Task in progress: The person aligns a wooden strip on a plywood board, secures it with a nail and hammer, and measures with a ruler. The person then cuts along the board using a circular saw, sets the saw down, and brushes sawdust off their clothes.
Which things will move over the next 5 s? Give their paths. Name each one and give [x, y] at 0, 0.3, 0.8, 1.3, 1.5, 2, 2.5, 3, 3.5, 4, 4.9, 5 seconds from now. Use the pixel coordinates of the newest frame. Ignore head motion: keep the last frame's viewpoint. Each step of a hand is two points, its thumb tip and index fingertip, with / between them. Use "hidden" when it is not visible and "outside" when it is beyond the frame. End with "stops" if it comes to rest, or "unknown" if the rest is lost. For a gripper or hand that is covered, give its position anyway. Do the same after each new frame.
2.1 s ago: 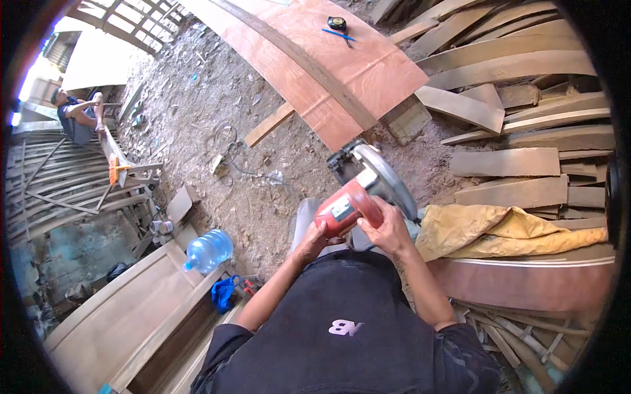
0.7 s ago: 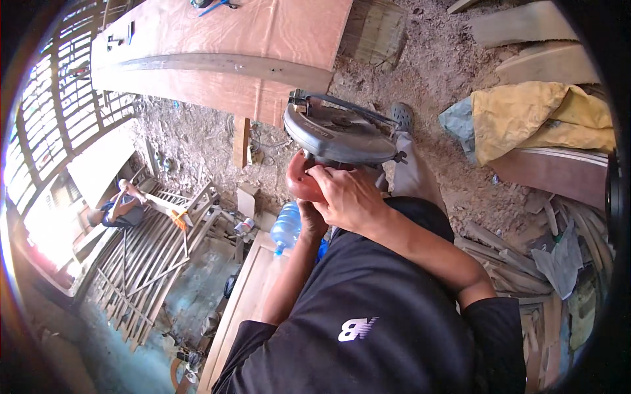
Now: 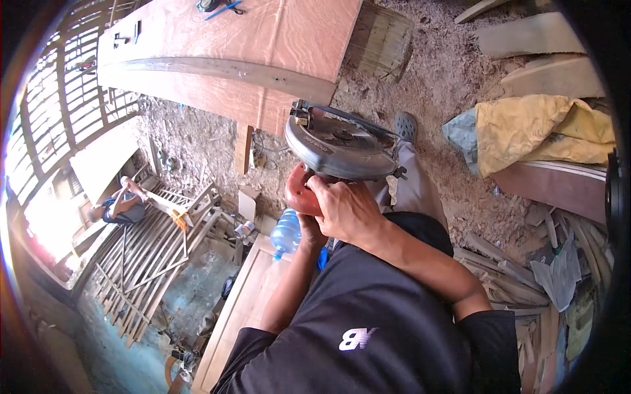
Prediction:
left hand: [301, 202]/[315, 182] [298, 200]/[311, 178] [295, 195]/[307, 172] [296, 194]/[307, 170] [306, 202]/[321, 173] [306, 195]/[325, 162] [314, 190]/[326, 164] [302, 190]/[317, 167] [294, 202]/[312, 169] [290, 195]/[311, 169] stops
right hand: [321, 208]/[316, 184] [321, 209]/[316, 183] [320, 211]/[316, 183] [314, 207]/[309, 184] [322, 206]/[318, 183] [324, 196]/[322, 173] [328, 197]/[326, 173] [312, 200]/[316, 179] [320, 207]/[320, 186] stops

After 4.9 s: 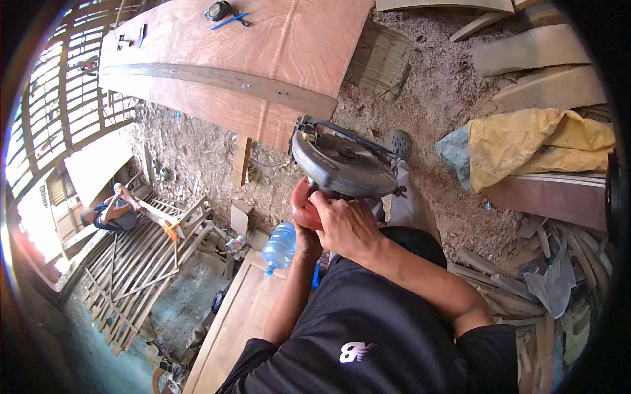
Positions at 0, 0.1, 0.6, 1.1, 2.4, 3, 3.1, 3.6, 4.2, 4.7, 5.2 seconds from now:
red circular saw: [335, 170] [335, 171] [336, 170] [335, 169] [332, 166] [332, 166] [331, 166] [326, 161] [320, 157] [315, 153] [305, 164]
left hand: [293, 209]/[308, 183] [293, 209]/[307, 183] [296, 208]/[307, 190] [295, 208]/[305, 189] [292, 211]/[301, 177] [291, 209]/[302, 177] [290, 209]/[300, 176] [286, 206]/[299, 179] [281, 200]/[300, 181] [283, 195]/[303, 180] [292, 191]/[309, 178]
right hand: [320, 223]/[320, 203] [319, 222]/[319, 202] [320, 220]/[319, 197] [320, 220]/[317, 196] [316, 218]/[316, 194] [315, 217]/[315, 192] [314, 217]/[314, 192] [309, 213]/[309, 189] [300, 207]/[300, 182] [299, 206]/[295, 182] [310, 193]/[305, 176]

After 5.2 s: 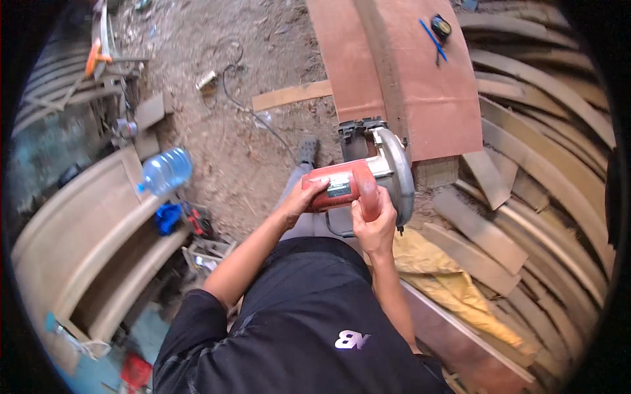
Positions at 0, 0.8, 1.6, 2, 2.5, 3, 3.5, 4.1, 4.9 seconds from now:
red circular saw: [363, 177] [362, 179] [361, 179] [364, 174] [385, 157] [364, 176] [360, 174] [368, 169] [359, 177]
left hand: [325, 180]/[331, 178] [259, 219]/[267, 219] [244, 188]/[247, 181] outside outside outside unknown
right hand: [356, 204]/[364, 190] [366, 205]/[378, 179] [359, 199]/[373, 172] [361, 186]/[374, 162] [355, 181]/[369, 156] [355, 184]/[370, 161] [355, 183]/[368, 158] [357, 181]/[372, 156] [357, 184]/[370, 161]

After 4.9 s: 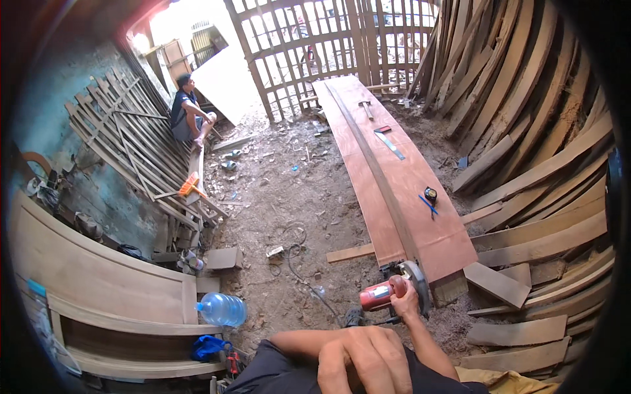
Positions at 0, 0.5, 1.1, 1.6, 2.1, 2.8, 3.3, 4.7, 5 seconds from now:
red circular saw: [394, 290] [395, 288] [395, 286] [402, 270] [396, 289] [396, 290] [395, 289] [397, 288] [391, 289]
left hand: outside outside/[337, 389] outside [362, 369]/[372, 350] outside/[450, 366] outside outside/[433, 384] [345, 392]/outside outside

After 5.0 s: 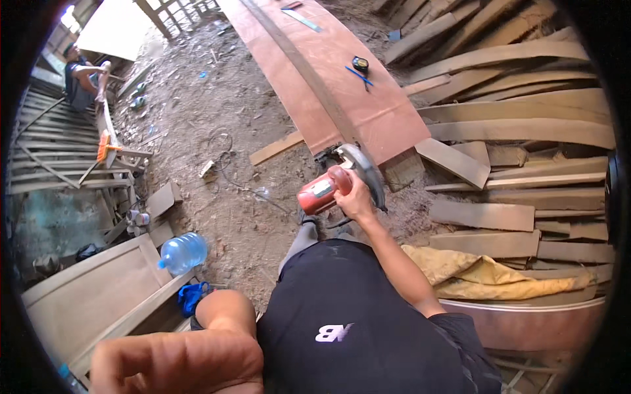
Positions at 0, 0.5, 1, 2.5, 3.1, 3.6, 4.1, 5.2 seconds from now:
red circular saw: [340, 182] [345, 180] [348, 183] [346, 182] [346, 180] [345, 185] [359, 162] [344, 176]
right hand: [338, 190]/[342, 170] [343, 190]/[351, 175] [334, 195]/[343, 183] [340, 192]/[344, 184] [342, 186]/[346, 178] [342, 187]/[345, 180] [345, 179]/[351, 170] [340, 180]/[344, 173]

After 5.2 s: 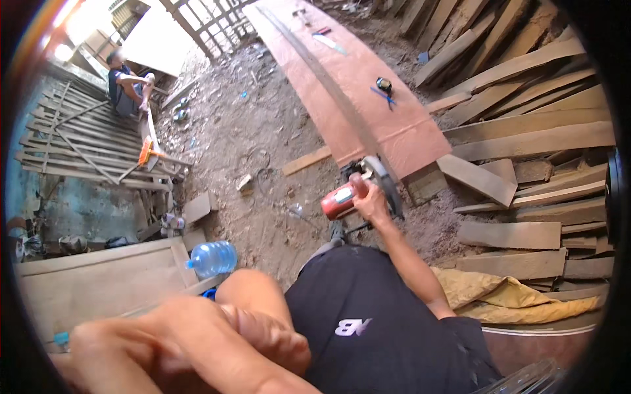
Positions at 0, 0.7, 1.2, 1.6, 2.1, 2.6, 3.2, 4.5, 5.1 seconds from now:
red circular saw: [361, 191] [363, 194] [362, 197] [387, 188] [364, 203] [363, 204] [360, 205] [357, 201] [360, 197]
right hand: [357, 194]/[361, 189] [358, 196]/[362, 189] [358, 201]/[362, 193] [363, 198]/[368, 192] [359, 206]/[364, 198] [350, 210]/[358, 197] [349, 210]/[357, 198] [345, 207]/[354, 196] [346, 202]/[353, 192]

